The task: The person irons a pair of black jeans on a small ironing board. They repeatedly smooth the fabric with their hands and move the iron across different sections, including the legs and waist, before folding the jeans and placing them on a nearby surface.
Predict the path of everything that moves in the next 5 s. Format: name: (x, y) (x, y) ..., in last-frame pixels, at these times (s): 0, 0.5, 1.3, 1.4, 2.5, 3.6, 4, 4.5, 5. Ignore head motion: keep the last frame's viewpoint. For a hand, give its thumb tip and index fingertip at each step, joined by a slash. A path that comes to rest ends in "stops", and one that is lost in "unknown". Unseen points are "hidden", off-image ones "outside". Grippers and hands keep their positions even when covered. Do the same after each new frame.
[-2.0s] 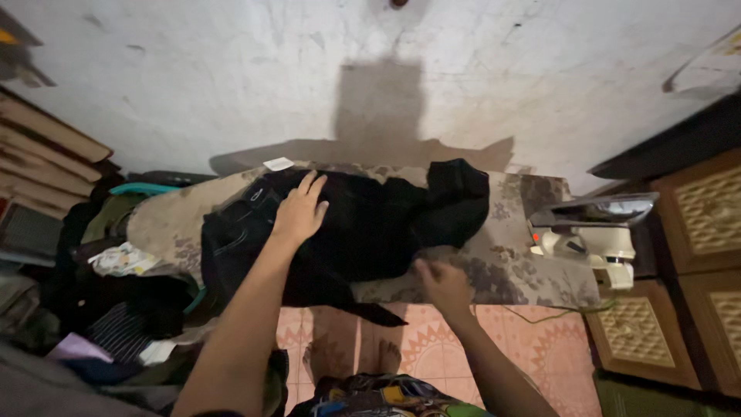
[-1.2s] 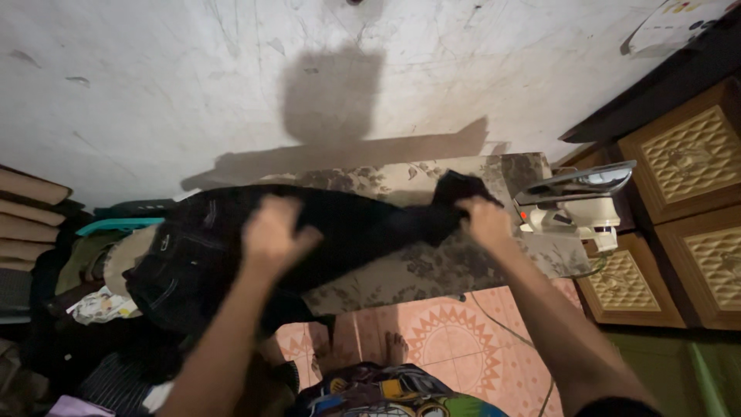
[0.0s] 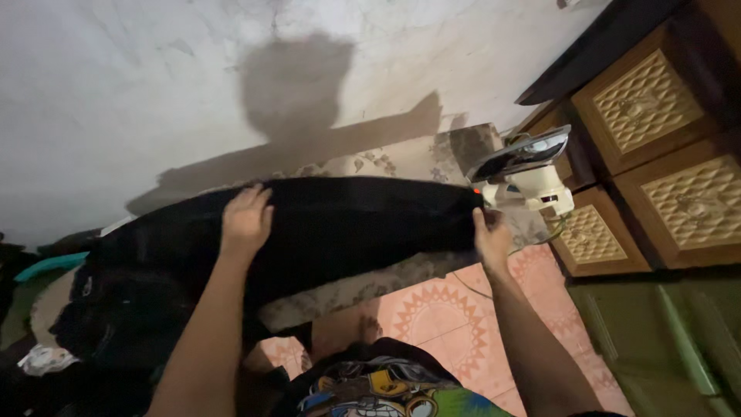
black jeans: (284, 241) (267, 242) (271, 245) (273, 246) (286, 250) (245, 257) stops
cream electric iron: (523, 174) (523, 174) (523, 174) (523, 174) (523, 174) (463, 181) (354, 231) (349, 232) (361, 191)
left hand: (268, 206)/(265, 191) (254, 202)/(258, 200) (253, 187)/(252, 179) (268, 190)/(265, 183) (336, 177)/(336, 170) (315, 280)/(298, 253) (294, 285)/(267, 261) (288, 285)/(263, 262) (294, 283)/(264, 260)
right hand: (478, 212)/(484, 215) (457, 205)/(461, 178) (459, 219)/(473, 186) (463, 222)/(466, 198) (481, 215)/(489, 209) (467, 184)/(483, 171) (338, 232)/(364, 216) (336, 237)/(364, 219) (338, 177)/(366, 174)

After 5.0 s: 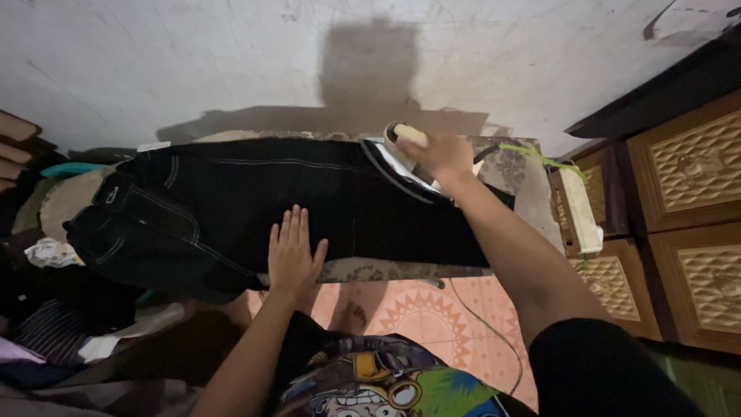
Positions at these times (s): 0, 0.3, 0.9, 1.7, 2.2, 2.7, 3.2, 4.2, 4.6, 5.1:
black jeans: (272, 205) (272, 205) (272, 205) (272, 205) (272, 205) (272, 205) (282, 219) (313, 230) (311, 222) (307, 232)
cream electric iron: (417, 166) (425, 239) (485, 195) (409, 242) (349, 226) (240, 257) (309, 239) (201, 220) (234, 217) (192, 197)
left hand: (324, 238)/(301, 209) (318, 230)/(296, 203) (391, 252)/(390, 222) (313, 271)/(303, 241) (253, 278)/(241, 266) (170, 286)/(135, 278) (155, 197)/(141, 171) (161, 196)/(158, 189) (167, 189)/(162, 170) (144, 178)/(146, 166)
right hand: (398, 146)/(423, 152) (415, 241)/(438, 230) (473, 182)/(497, 187) (397, 243)/(425, 230) (345, 228)/(368, 210) (240, 261)/(270, 236) (326, 244)/(343, 222) (207, 218)/(242, 206) (246, 215)/(271, 205) (194, 197)/(234, 191)

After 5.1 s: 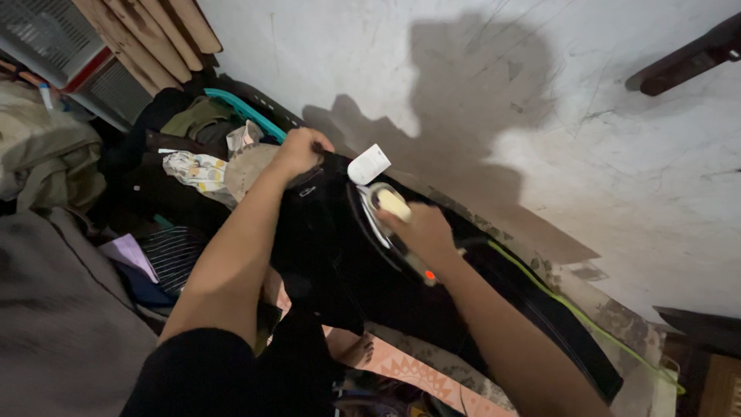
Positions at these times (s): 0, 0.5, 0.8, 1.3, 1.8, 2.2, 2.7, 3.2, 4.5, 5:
black jeans: (391, 272) (388, 258) (387, 249) (385, 260) (378, 248) (378, 260) (384, 255) (387, 266) stops
cream electric iron: (396, 227) (460, 273) (463, 273) (419, 241) (458, 264) (391, 220) (399, 232) (365, 213) (425, 216) (411, 210)
left hand: (321, 157)/(329, 149) (372, 180)/(361, 168) (357, 178)/(350, 174) (356, 177)/(350, 168) (346, 164)/(346, 158) (316, 167)/(296, 135) (291, 176)/(284, 168) (293, 176)/(286, 171) (313, 151)/(300, 145) (319, 162)/(303, 151)
right hand: (376, 216)/(399, 225) (450, 257)/(462, 269) (455, 260)/(466, 270) (404, 232)/(427, 240) (448, 253)/(462, 258) (372, 205)/(392, 209) (387, 221)/(400, 227) (343, 201)/(368, 207) (413, 203)/(434, 211) (396, 199)/(417, 208)

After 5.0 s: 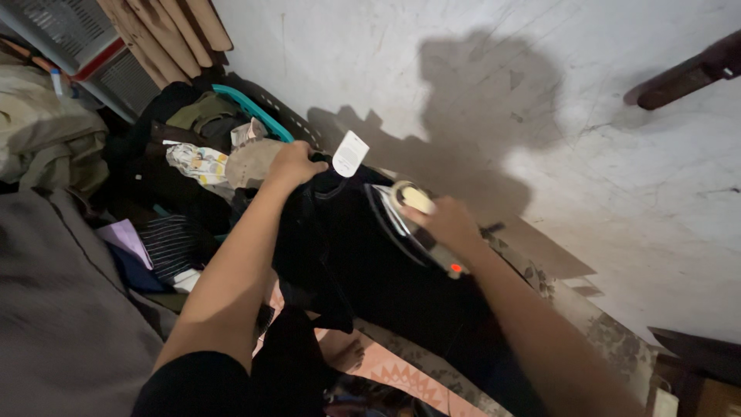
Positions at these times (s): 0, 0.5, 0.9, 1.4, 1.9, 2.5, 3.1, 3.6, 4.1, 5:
black jeans: (388, 272) (385, 274) (389, 260) (387, 250) (387, 250) (387, 250) (387, 250) (397, 237) (390, 226) (380, 214)
cream electric iron: (417, 225) (394, 202) (383, 257) (451, 238) (491, 284) (435, 311) (569, 394) (653, 354) (613, 370) (608, 348)
left hand: (324, 169)/(309, 156) (322, 165)/(314, 155) (318, 160)/(310, 152) (382, 238)/(377, 205) (397, 265)/(392, 230) (373, 243)/(357, 214) (441, 357)/(463, 324) (437, 271)/(447, 266) (407, 284)/(408, 256) (268, 262)/(264, 247)
right hand: (402, 213)/(423, 222) (379, 186)/(400, 195) (364, 254)/(387, 255) (446, 222)/(458, 231) (493, 271)/(511, 276) (433, 315)/(451, 318) (588, 379)/(596, 413) (660, 386)/(665, 380) (584, 376)/(595, 373) (356, 300)/(371, 287)

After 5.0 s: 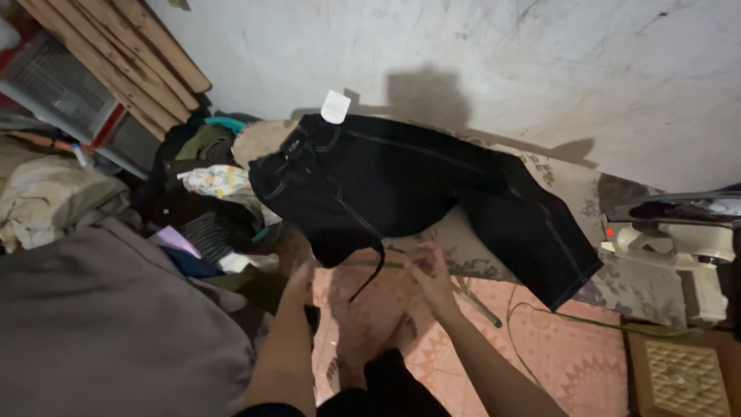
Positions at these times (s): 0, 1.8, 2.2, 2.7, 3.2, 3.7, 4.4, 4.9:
black jeans: (399, 180) outside (429, 71) (435, 169) (427, 194) (411, 194) (407, 186) (399, 180)
left hand: (319, 260)/(311, 250) outside (293, 89)/(286, 57) (307, 152)/(294, 164) (287, 176)/(279, 176) (328, 176)/(321, 173) (344, 180)/(326, 155) (288, 131)/(253, 109)
right hand: (406, 263)/(416, 247) (372, 81)/(323, 78) (531, 81)/(529, 61) (538, 237)/(545, 220) (527, 246)/(531, 237) (530, 144)/(538, 143) (540, 186)/(554, 167) (458, 185)/(470, 158)

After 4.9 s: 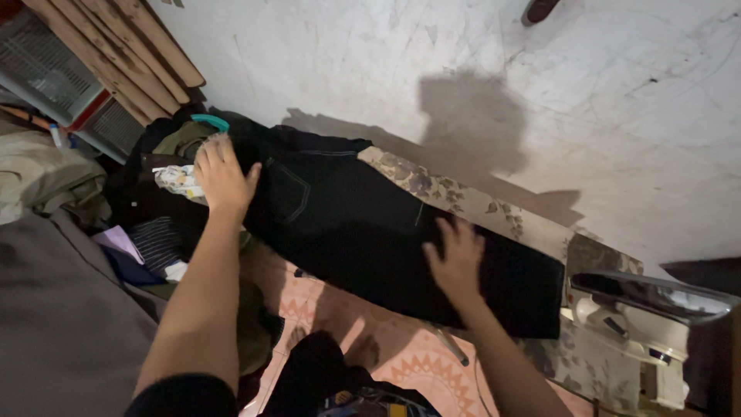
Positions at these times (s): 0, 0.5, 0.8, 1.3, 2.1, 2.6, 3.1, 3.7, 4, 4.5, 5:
black jeans: (368, 229) (376, 235) (386, 235) (364, 251) stops
cream electric iron: (643, 319) (643, 319) (643, 319) (643, 319) (643, 319) (565, 346) (469, 261) (526, 295) (555, 322) (574, 336) (493, 273)
left hand: (259, 166)/(225, 140) (237, 160)/(236, 135) (252, 175)/(237, 157) (359, 227)/(357, 197) (383, 276)/(383, 245) (382, 276)/(375, 243) (383, 276)/(373, 242) (380, 274)/(371, 242) (401, 280)/(404, 251) (464, 369)/(467, 352) (398, 309)/(381, 268)
right hand: (426, 247)/(441, 221) (330, 237)/(341, 201) (332, 255)/(346, 211) (362, 248)/(369, 220) (579, 364)/(609, 372) (557, 335)/(580, 326) (455, 246)/(477, 240) (515, 283)/(540, 282) (548, 293)/(576, 311) (573, 309)/(600, 330) (479, 258)/(501, 246)

